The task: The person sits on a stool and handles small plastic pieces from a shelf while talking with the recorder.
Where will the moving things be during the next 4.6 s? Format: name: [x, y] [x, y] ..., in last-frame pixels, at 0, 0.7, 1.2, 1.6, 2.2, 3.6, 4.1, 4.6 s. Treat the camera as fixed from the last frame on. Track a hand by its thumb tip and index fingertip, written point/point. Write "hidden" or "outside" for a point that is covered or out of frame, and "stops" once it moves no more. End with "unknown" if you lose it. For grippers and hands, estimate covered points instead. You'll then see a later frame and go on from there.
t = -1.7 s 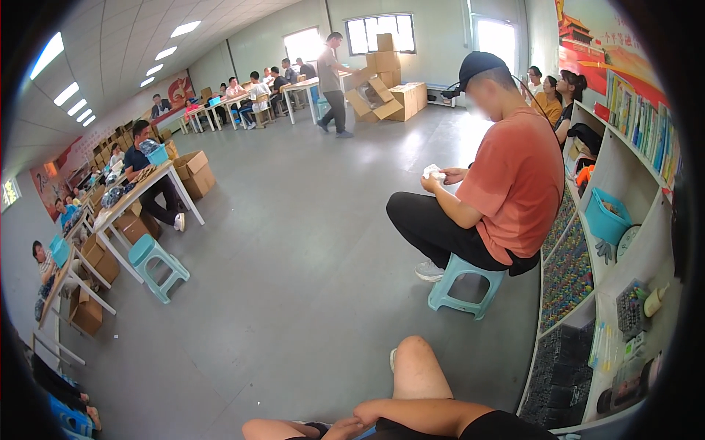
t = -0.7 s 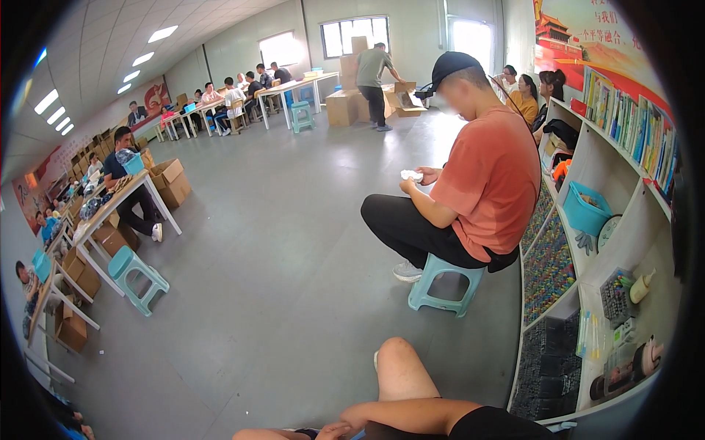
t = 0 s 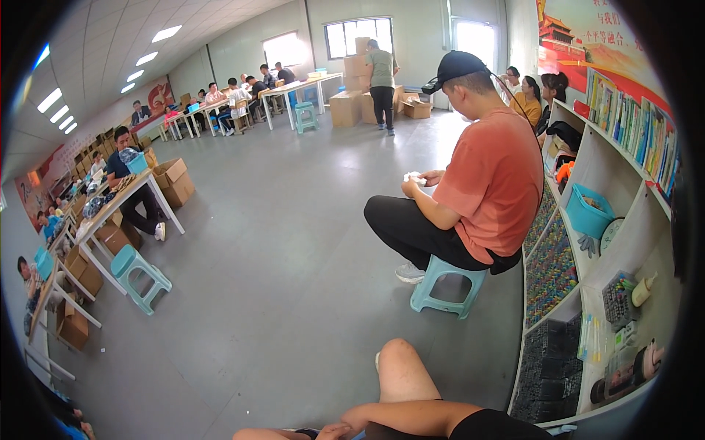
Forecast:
left hand: [347, 428]/[351, 428] [349, 425]/[356, 427] [352, 424]/[359, 425] [346, 421]/[356, 423] [352, 424]/[355, 422] [351, 426]/[344, 414] stops
right hand: [352, 435]/[350, 430] [360, 436]/[356, 430] [358, 433]/[358, 427] [353, 431]/[353, 429] [351, 431]/[349, 425] [348, 422]/[348, 420] [347, 425]/[347, 417] [342, 425]/[342, 412]

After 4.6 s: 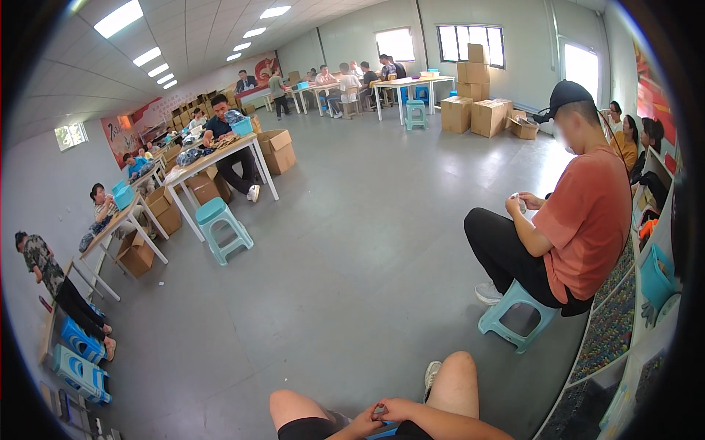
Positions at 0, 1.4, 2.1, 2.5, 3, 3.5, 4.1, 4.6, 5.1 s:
left hand: [380, 424]/[383, 406] [384, 423]/[388, 422] [388, 427]/[395, 424] [390, 426]/[400, 419] [389, 427]/[400, 422] [389, 430]/[396, 428] [390, 427]/[400, 423] stops
right hand: [374, 419]/[380, 407] [376, 422]/[373, 416] [390, 429]/[393, 423] [392, 428]/[396, 422] [390, 429]/[395, 423] [390, 431]/[396, 424] [390, 429]/[395, 423] [388, 426]/[391, 416] [387, 428]/[387, 418]

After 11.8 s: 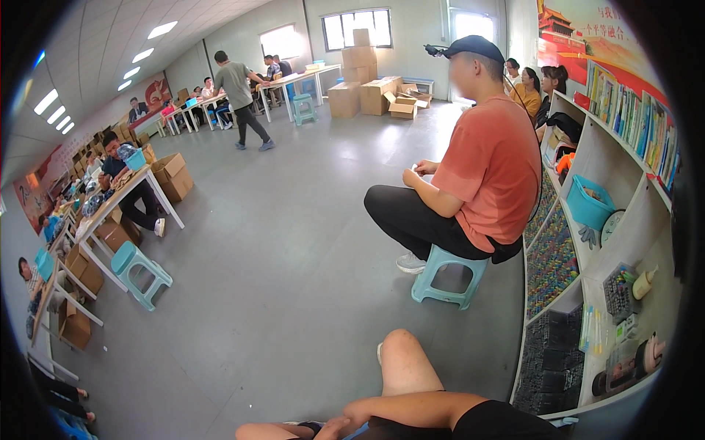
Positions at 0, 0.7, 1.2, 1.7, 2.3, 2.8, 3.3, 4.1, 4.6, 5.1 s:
left hand: [344, 421]/[351, 418] [351, 421]/[356, 422] [359, 420]/[364, 419] [358, 420]/[357, 423] [360, 422]/[356, 407] [360, 425]/[345, 405] [362, 420]/[348, 401] [363, 416]/[354, 400] stops
right hand: [352, 428]/[356, 424] [354, 433]/[357, 423] [365, 424]/[362, 420] [361, 425]/[360, 420] [353, 419]/[345, 412] [352, 421]/[333, 400] [353, 415]/[335, 406] [353, 414]/[341, 407] stops

